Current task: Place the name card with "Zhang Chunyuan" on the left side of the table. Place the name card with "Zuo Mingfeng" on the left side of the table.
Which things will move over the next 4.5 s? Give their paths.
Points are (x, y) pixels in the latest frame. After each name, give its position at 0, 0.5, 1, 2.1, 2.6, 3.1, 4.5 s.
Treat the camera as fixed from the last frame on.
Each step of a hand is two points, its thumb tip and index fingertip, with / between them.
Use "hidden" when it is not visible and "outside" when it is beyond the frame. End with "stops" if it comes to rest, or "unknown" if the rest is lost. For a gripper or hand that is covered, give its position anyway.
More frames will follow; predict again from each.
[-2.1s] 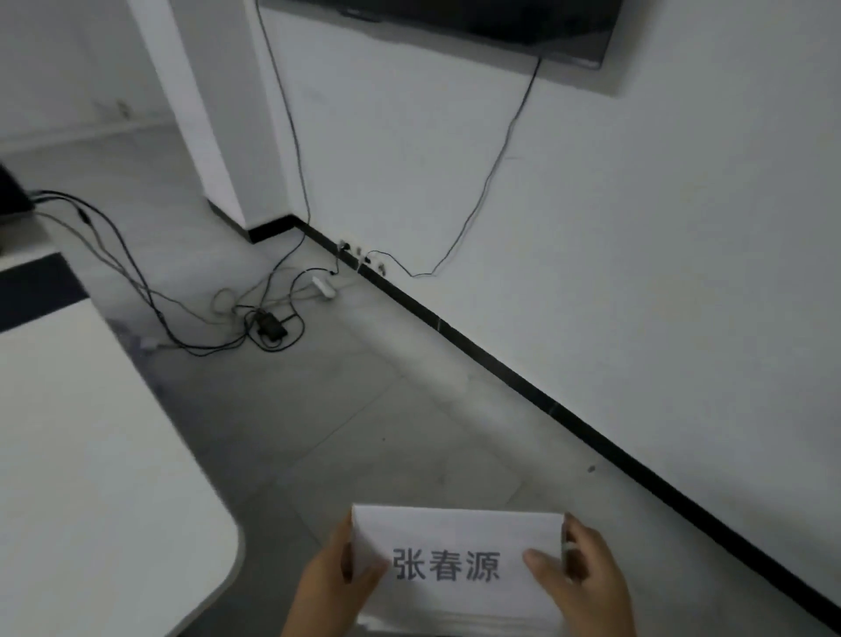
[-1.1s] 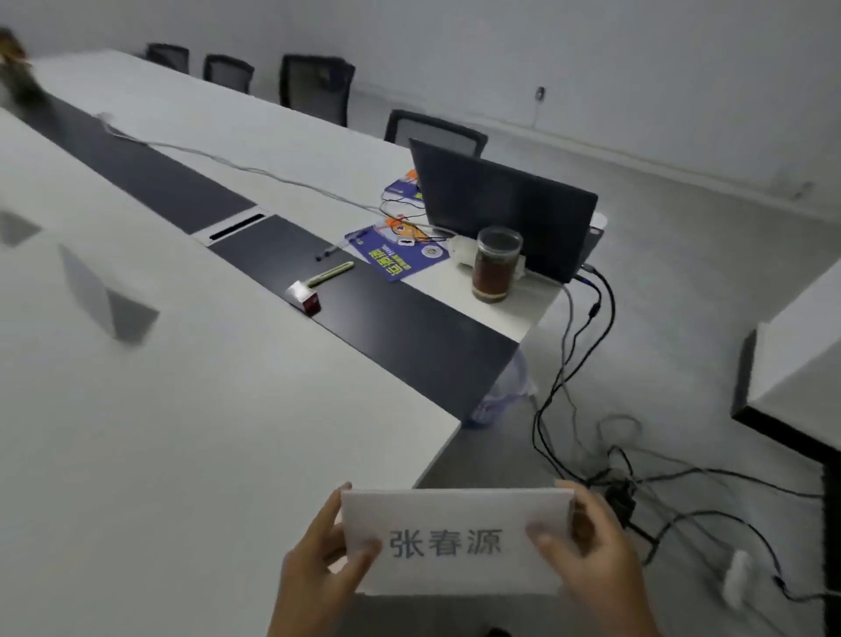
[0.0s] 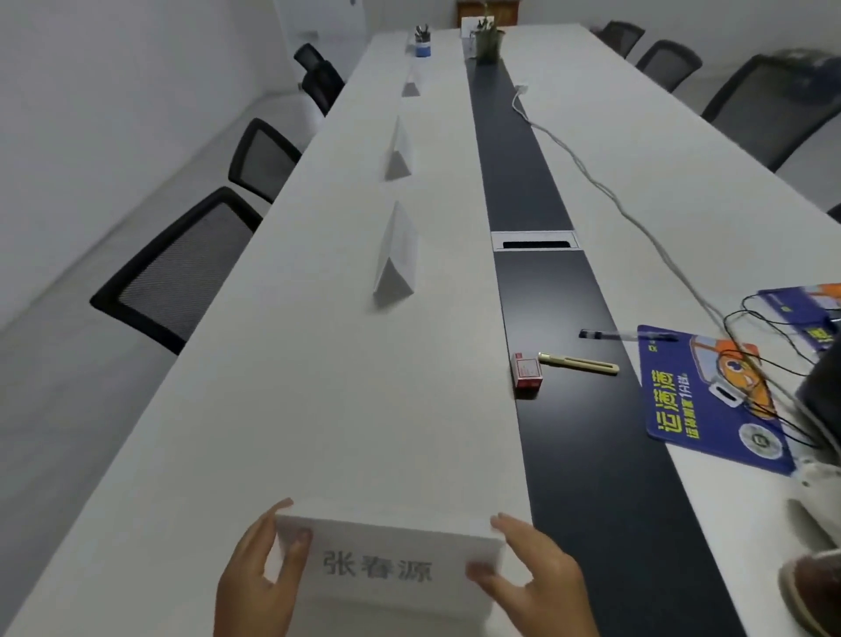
Zhang Chunyuan (张春源) name card: (385, 565) (616, 436) (571, 425) (555, 425) (559, 422) (572, 424) (572, 424)
Zuo Mingfeng (左铉封) name card: hidden (403, 539) (403, 539) (403, 539) (403, 539) (403, 539) outside
left hand: (323, 521)/(319, 504) (544, 439)/(528, 393) (522, 421)/(488, 392) (509, 442)/(487, 424) (516, 445)/(475, 421) (387, 453)/(389, 433) outside
right hand: (467, 562)/(477, 521) (695, 449)/(699, 395) (631, 424)/(636, 390) (623, 460)/(627, 450) (626, 458)/(633, 441) (601, 527)/(601, 498) outside

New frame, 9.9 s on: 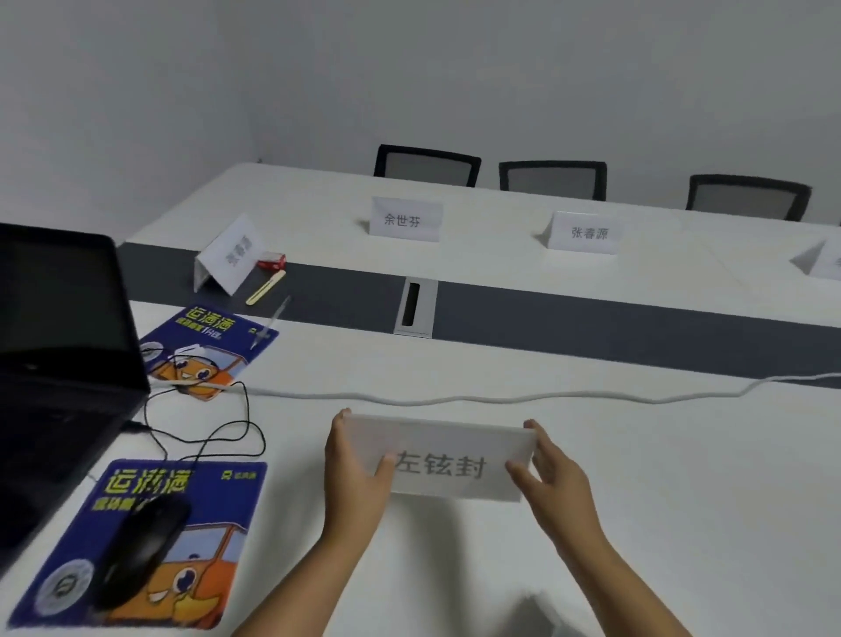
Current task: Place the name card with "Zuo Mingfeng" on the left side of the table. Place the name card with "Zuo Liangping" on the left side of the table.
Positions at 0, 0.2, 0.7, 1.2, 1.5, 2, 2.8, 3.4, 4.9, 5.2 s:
Zuo Mingfeng (左铉封) name card: (440, 461) (417, 443) (368, 435) (370, 435) (362, 431) (364, 422) stops
Zuo Liangping (左亮平) name card: (552, 620) (552, 620) (552, 620) (552, 620) (552, 620) (552, 620) outside outside (755, 487) (746, 484)
left hand: (391, 452)/(355, 404) (373, 436)/(346, 401) (328, 432)/(302, 403) (313, 459)/(301, 447) (305, 451)/(294, 439) (329, 492)/(315, 460) outside/(544, 584) (686, 536)/(662, 479) (671, 496)/(668, 503) (670, 499)/(668, 506)
right hand: (506, 461)/(521, 416) (473, 444)/(484, 405) (423, 441)/(439, 404) (420, 445)/(437, 458) (413, 445)/(432, 458) (490, 449)/(488, 447) outside outside (818, 527)/(813, 541) (810, 521)/(805, 517)

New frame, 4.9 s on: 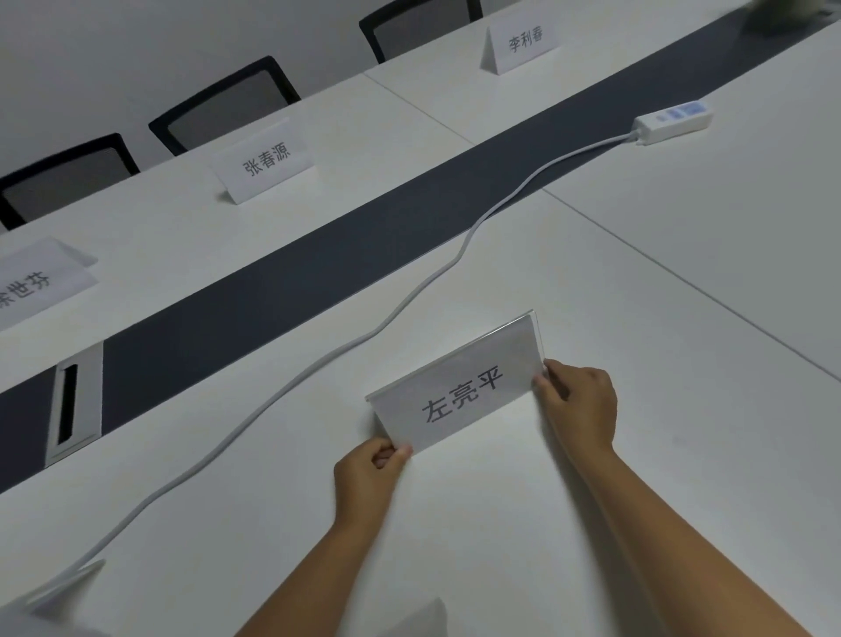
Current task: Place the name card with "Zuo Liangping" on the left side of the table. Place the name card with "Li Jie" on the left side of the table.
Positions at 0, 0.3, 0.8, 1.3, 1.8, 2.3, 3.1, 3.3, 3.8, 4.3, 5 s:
Zuo Liangping (左亮平) name card: (461, 387) (458, 385) (464, 361) stops
Li Jie (李杰) name card: (420, 623) (420, 623) (420, 623) (420, 623) outside outside outside outside outside outside outside
left hand: (407, 446)/(405, 458) (407, 450)/(403, 464) (389, 475)/(384, 451) outside outside unknown
right hand: (541, 374)/(542, 391) (536, 369)/(536, 363) (532, 394)/(550, 376) outside/(411, 620) outside unknown

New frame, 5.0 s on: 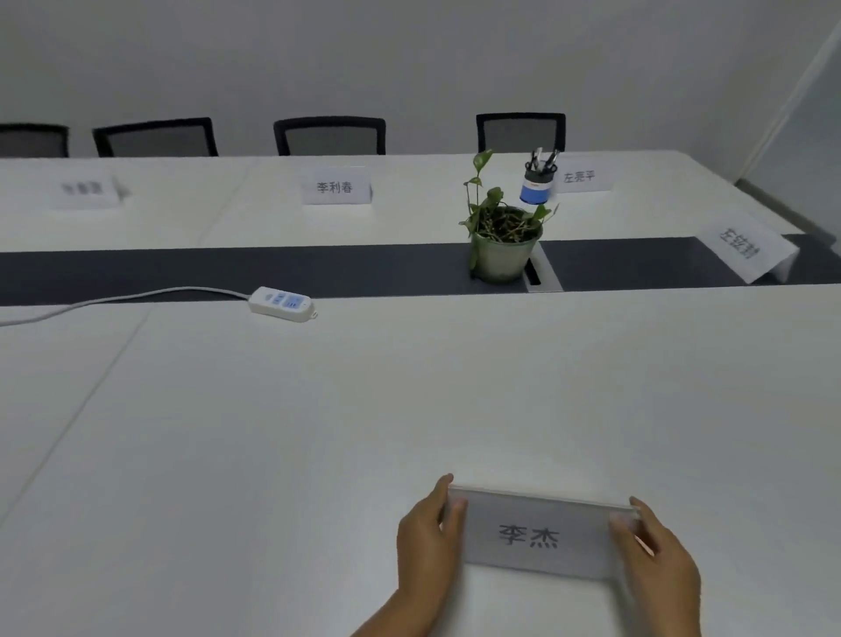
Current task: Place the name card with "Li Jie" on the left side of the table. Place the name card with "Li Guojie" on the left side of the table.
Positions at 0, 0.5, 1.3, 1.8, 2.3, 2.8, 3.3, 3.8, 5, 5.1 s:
Li Jie (李杰) name card: (536, 535) (520, 473) (272, 412) (289, 399) (293, 389) (290, 389) (296, 389) (297, 388) (261, 375) (261, 375)
Li Guojie (李国杰) name card: hidden (533, 520) (533, 520) (533, 520) (533, 520) (533, 520) (533, 520) (533, 520) (522, 525) (516, 528)
left hand: (458, 494)/(451, 466) (417, 475)/(414, 444) (196, 409)/(170, 380) (198, 424)/(197, 432) (202, 405)/(206, 402) (199, 404)/(203, 405) (202, 404)/(204, 398) (201, 403)/(205, 395) (467, 521)/(449, 477) (477, 521)/(449, 498)
right hand: (597, 516)/(611, 493) (601, 476)/(604, 439) (296, 394)/(317, 367) (325, 398)/(329, 395) (321, 393)/(330, 391) (328, 394)/(332, 388) (329, 394)/(331, 391) (325, 390)/(332, 388) (601, 537)/(616, 509) (608, 536)/(607, 512)

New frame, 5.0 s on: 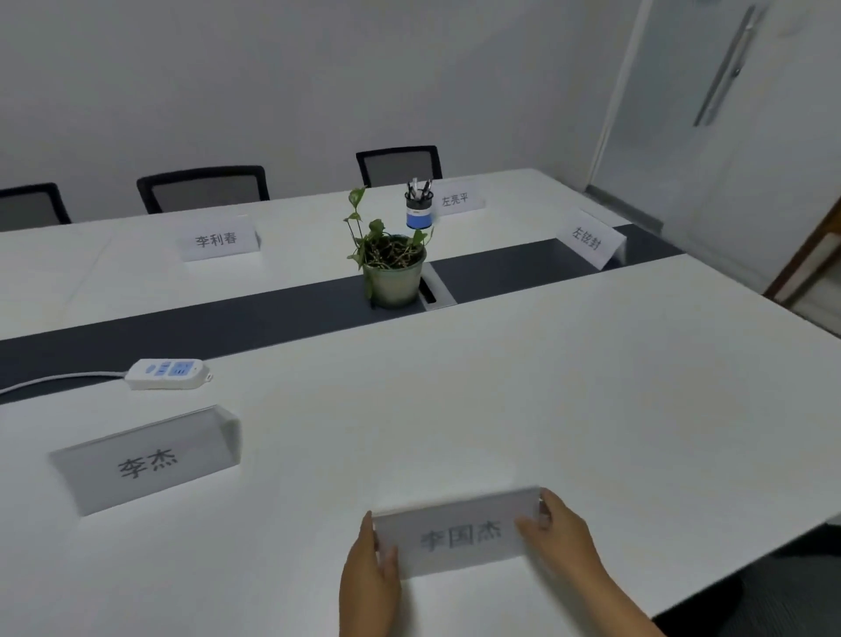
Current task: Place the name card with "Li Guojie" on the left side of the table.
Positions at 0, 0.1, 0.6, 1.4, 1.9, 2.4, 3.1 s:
Li Guojie (李国杰) name card: (460, 533) (456, 538) (577, 515) (591, 371) (575, 367) (566, 353) (557, 349)
left hand: (395, 546)/(372, 508) (403, 543)/(377, 529) (524, 501)/(512, 468) (595, 354)/(584, 348) (581, 379)/(562, 370) (563, 367)/(571, 380) (554, 358)/(567, 369)
right hand: (518, 521)/(527, 490) (524, 517)/(520, 495) (685, 494)/(713, 507) (670, 336)/(671, 334) (655, 364)/(655, 355) (639, 344)/(640, 343) (636, 344)/(633, 334)

